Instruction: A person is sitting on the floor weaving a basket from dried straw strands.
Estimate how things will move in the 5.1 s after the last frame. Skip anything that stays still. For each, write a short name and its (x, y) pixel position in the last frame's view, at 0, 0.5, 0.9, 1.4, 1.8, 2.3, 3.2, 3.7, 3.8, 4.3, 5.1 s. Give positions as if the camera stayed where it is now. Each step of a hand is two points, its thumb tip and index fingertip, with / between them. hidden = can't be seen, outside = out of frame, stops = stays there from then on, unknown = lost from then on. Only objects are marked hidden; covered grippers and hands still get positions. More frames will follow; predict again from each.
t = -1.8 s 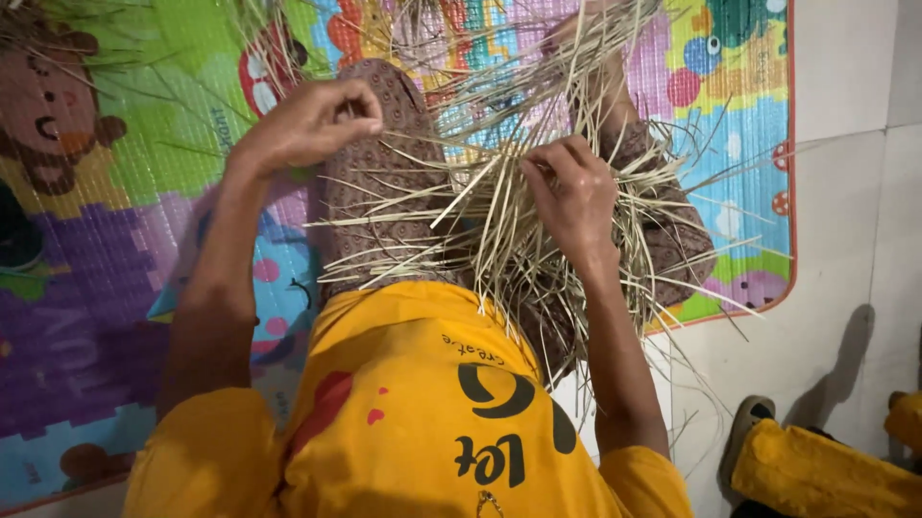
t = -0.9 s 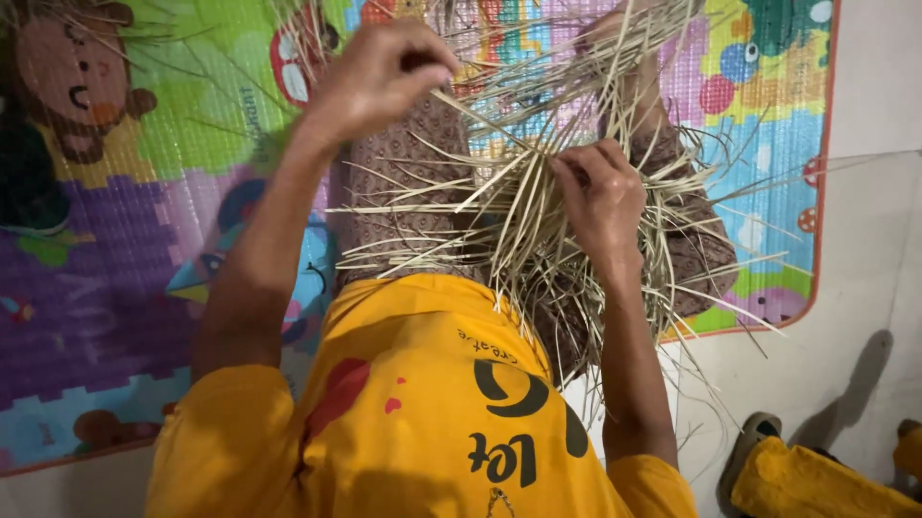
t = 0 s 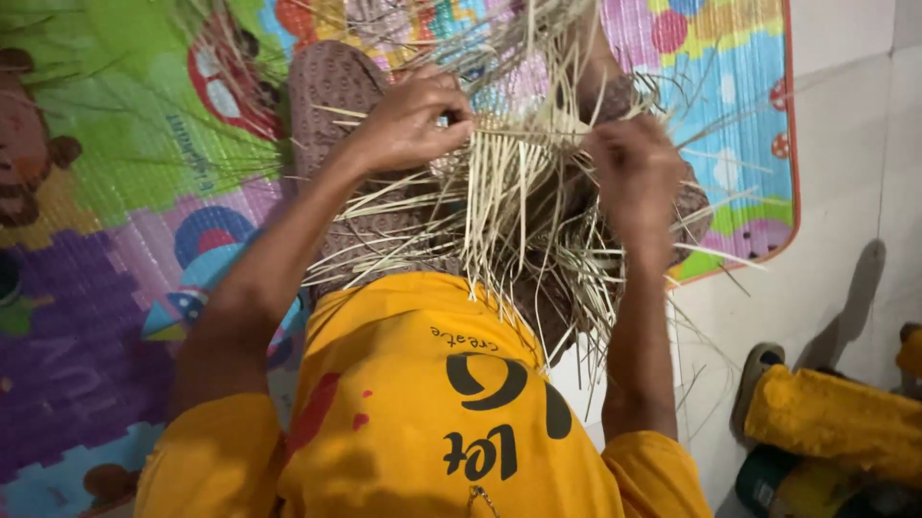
single dried straw strand: (483, 128) (504, 140) hidden hidden hidden hidden hidden hidden hidden hidden hidden
left hand: (466, 128)/(459, 128) (462, 136)/(454, 138) (464, 135)/(453, 138) (467, 143)/(453, 145) (464, 142)/(454, 143) (463, 142)/(463, 142) (469, 140)/(463, 140) (472, 143)/(477, 138) (473, 143)/(479, 136) (472, 139)/(475, 139) (479, 141)/(474, 143)
right hand: (590, 141)/(597, 143) (678, 164)/(687, 155) (623, 190)/(627, 169) (501, 177)/(498, 149) (488, 206)/(489, 171) (484, 139)/(490, 129) (488, 146)/(488, 139) (492, 135)/(493, 114) (489, 137)/(489, 139) (491, 135)/(491, 138) (478, 173)/(495, 180)

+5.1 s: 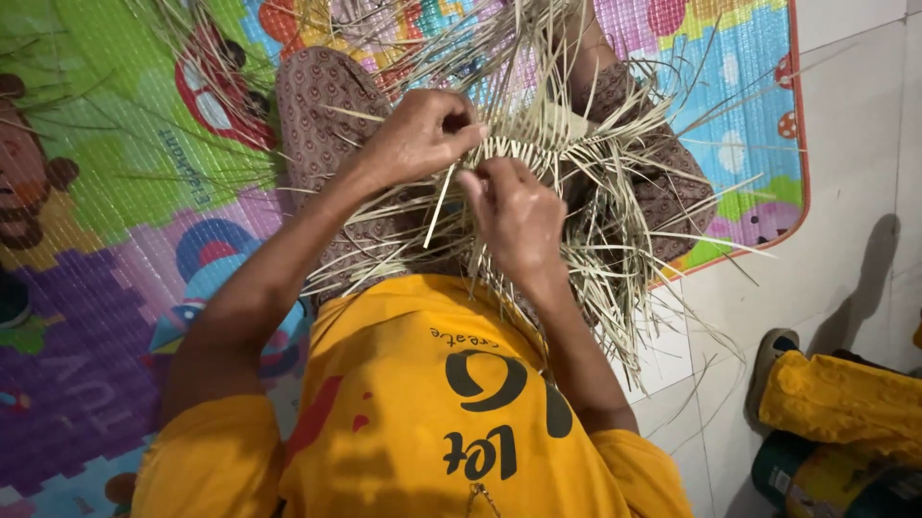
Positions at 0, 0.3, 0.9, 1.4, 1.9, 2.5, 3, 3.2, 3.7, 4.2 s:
left hand: (470, 137)/(465, 139) (473, 131)/(460, 138) (484, 124)/(467, 130) (473, 123)/(459, 128) (481, 111)/(442, 139) (466, 113)/(449, 146) (455, 141)/(453, 135) stops
right hand: (470, 170)/(489, 176) (471, 180)/(478, 187) (588, 256)/(582, 251) (633, 360)/(629, 348) (701, 360)/(703, 353) (495, 170)/(493, 164) (477, 157)/(474, 145) (477, 138)/(478, 127) (473, 150)/(475, 147) (473, 148)/(474, 147)

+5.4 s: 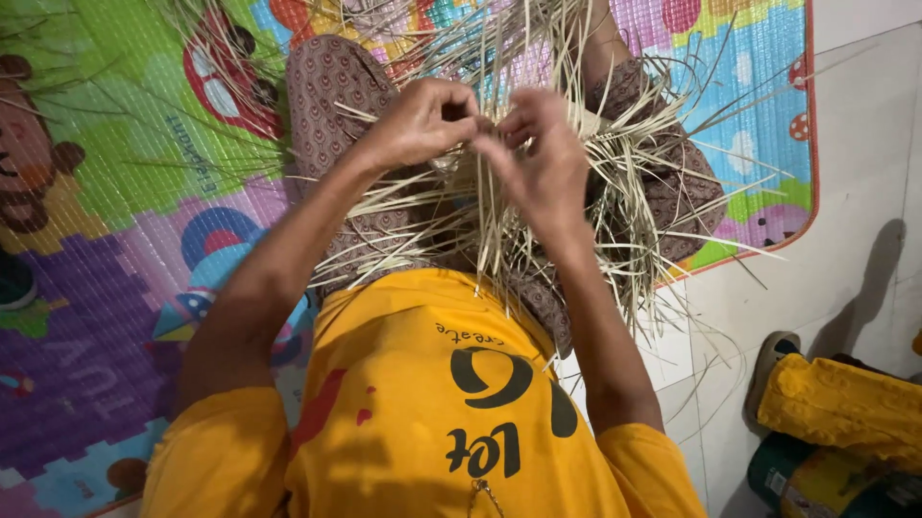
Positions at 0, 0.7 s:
right hand: (482, 128)/(507, 101) (464, 171)/(499, 133)

